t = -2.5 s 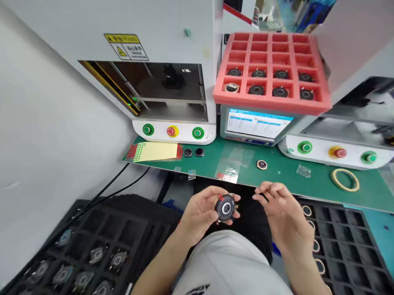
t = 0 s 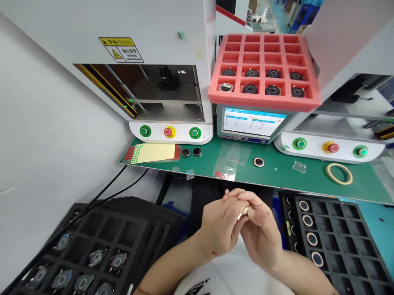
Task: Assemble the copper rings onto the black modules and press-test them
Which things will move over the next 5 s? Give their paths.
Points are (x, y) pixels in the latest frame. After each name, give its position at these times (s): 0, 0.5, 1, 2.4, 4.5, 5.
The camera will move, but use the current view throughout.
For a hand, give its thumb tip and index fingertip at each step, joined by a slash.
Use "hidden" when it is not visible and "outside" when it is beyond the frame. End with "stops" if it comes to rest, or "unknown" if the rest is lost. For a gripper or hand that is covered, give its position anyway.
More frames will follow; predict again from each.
black watch module with copper ring: (244, 213) (245, 234) (240, 242) hidden hidden hidden
left hand: (245, 217)/(255, 210) (242, 211)/(251, 239) (240, 212)/(245, 246) unknown
right hand: (250, 211)/(241, 199) (234, 251)/(265, 214) (242, 265)/(262, 226) unknown

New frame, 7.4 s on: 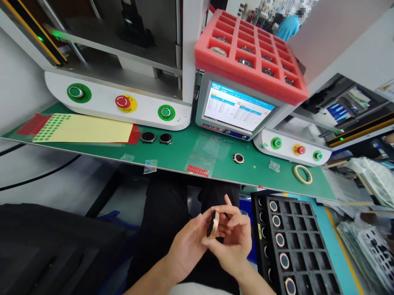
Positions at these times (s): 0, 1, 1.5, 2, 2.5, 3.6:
black watch module with copper ring: (212, 225) (212, 157) stops
black watch module with copper ring: (239, 158) (237, 158) (214, 199) (194, 221) (199, 219) (200, 222)
left hand: (207, 214)/(220, 219) (185, 190)/(186, 193) (199, 203)/(204, 207) (200, 212)/(201, 213) (206, 219)/(208, 221) (212, 217)/(212, 222)
right hand: (209, 231)/(231, 224) (233, 158)/(237, 153) (210, 208)/(224, 187) (199, 249)/(220, 211) (214, 224)/(212, 209) (218, 216)/(216, 211)

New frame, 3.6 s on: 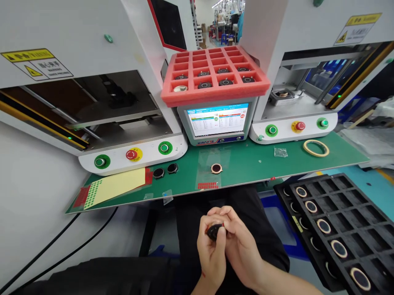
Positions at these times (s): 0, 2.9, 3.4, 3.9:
black watch module with copper ring: (215, 232) (232, 162) stops
black watch module with copper ring: hidden (133, 136) (198, 172) hidden
black watch module with copper ring: (283, 93) (307, 86) (250, 164) hidden
left hand: (221, 224)/(224, 229) (141, 141)/(139, 136) (201, 174)/(202, 167) (213, 167)/(213, 162)
right hand: (226, 222)/(223, 217) (298, 90)/(303, 83) (249, 166)/(247, 161) (227, 165)/(227, 159)

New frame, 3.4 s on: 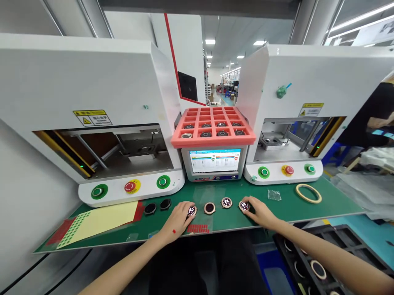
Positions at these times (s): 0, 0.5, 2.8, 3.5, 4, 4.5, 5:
black watch module with copper ring: (209, 208) (208, 201) hidden (145, 150) stops
black watch module with copper ring: (227, 202) (228, 202) (274, 141) stops
black watch module with copper ring: (191, 211) hidden (191, 210) (191, 210) (191, 212) (191, 214) (194, 266)
left hand: (195, 213)/(197, 206) (207, 206)/(208, 201) unknown
right hand: (244, 209)/(242, 203) (222, 205)/(223, 198) (271, 137)/(272, 138) unknown

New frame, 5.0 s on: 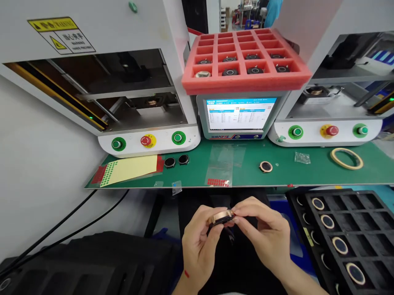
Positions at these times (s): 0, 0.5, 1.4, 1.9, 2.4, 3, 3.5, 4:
black watch module with copper ring: (222, 218) (226, 225) (229, 232) (231, 236) (232, 232) (226, 226) (217, 207) (207, 196)
left hand: (220, 222)/(228, 212) (223, 231)/(230, 218) (226, 240)/(235, 227) (228, 243)/(237, 228) (228, 242)/(236, 225) (219, 231)/(222, 217) (211, 210)/(212, 200) (211, 199)/(211, 187)
right hand: (233, 217)/(233, 218) (237, 224)/(238, 226) (241, 239)/(243, 238) (244, 241)/(247, 242) (246, 234)/(245, 235) (242, 221)/(237, 225) (245, 222)/(239, 224) (208, 260)/(221, 256)

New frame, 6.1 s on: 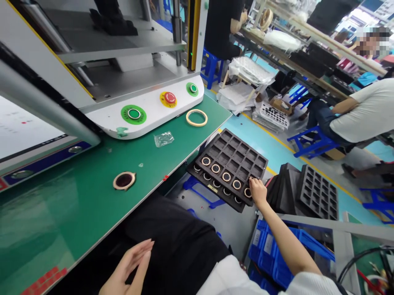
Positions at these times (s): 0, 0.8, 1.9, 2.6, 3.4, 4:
black watch module with copper ring: (253, 182) (248, 197) stops
black watch module with copper ring: (124, 180) (124, 180) outside hidden hidden hidden
right hand: (247, 181)/(250, 177) (142, 185)/(145, 175) unknown

